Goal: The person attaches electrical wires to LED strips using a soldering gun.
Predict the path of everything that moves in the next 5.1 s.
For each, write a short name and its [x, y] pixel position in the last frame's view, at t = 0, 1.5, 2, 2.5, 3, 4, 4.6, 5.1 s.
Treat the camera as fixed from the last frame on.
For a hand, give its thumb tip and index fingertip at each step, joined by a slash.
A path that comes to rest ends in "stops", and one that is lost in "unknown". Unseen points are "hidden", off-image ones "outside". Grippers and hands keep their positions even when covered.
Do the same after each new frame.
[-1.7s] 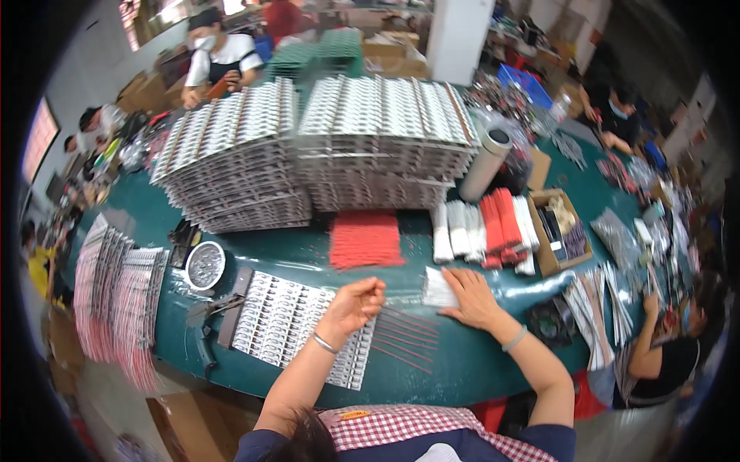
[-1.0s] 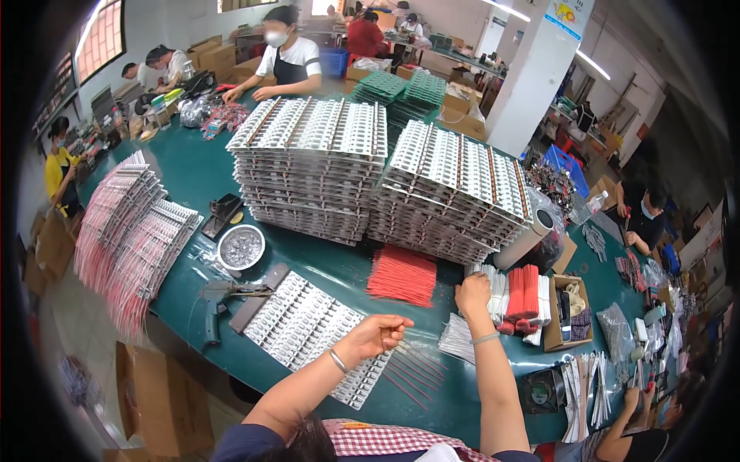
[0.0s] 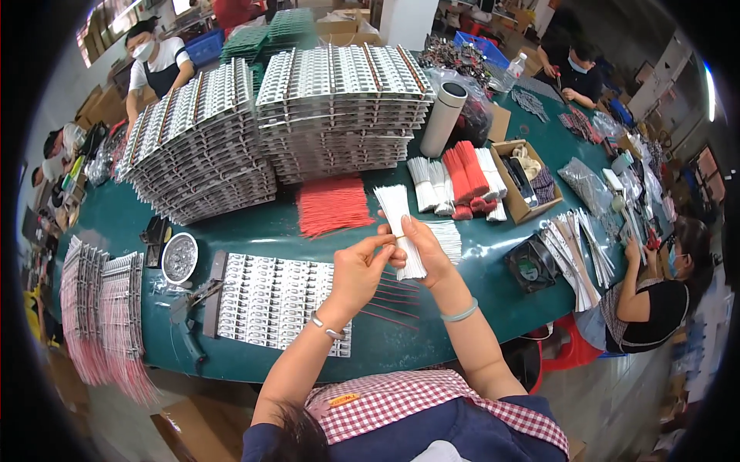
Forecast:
bundle of white wires: [400, 231] [424, 237] [422, 236] [421, 234] [424, 227] hidden hidden hidden
bundle of white wires: [422, 182] [422, 182] [422, 182] [422, 182] [422, 182] [442, 166] [450, 164] [334, 273]
left hand: [395, 249]/[399, 239] [303, 246]/[305, 255] [315, 243]/[317, 254] [315, 250]/[318, 255] [315, 238]/[315, 255] [327, 225]/[329, 239] [331, 245]/[344, 251] [339, 280]/[349, 274]
right hand: [409, 216]/[382, 214] [421, 246]/[411, 215] [417, 252]/[412, 218] [416, 255]/[412, 216] [423, 233]/[422, 207] [444, 158]/[441, 161] [455, 142]/[448, 150] [366, 226]/[332, 246]

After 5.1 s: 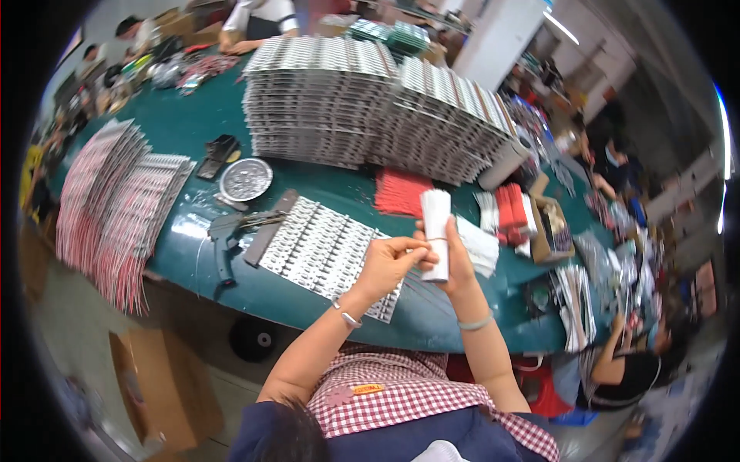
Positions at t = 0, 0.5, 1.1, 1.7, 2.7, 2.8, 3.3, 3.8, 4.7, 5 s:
bundle of white wires: [435, 236] [438, 274] [467, 278] [467, 200] stops
bundle of red wires: [517, 210] [517, 210] [517, 210] [517, 210] [525, 210] [511, 207] [438, 235] [408, 251] [401, 196] [401, 197]
left hand: [422, 249]/[430, 248] [426, 286]/[425, 286] [441, 285]/[441, 280] [413, 258]/[413, 256] [414, 245]/[413, 244] [418, 239]/[417, 237] [432, 248]/[432, 241] [354, 200]/[351, 200] [334, 209]/[334, 222] [335, 212]/[340, 220]
right hand: [452, 217]/[418, 224] [435, 263]/[413, 268] [453, 275]/[442, 275] [454, 212]/[465, 195] [533, 205]/[523, 202] [522, 205]/[504, 201] [434, 229]/[420, 228] [402, 264]/[397, 244] [398, 207]/[403, 181] [397, 213]/[402, 177]

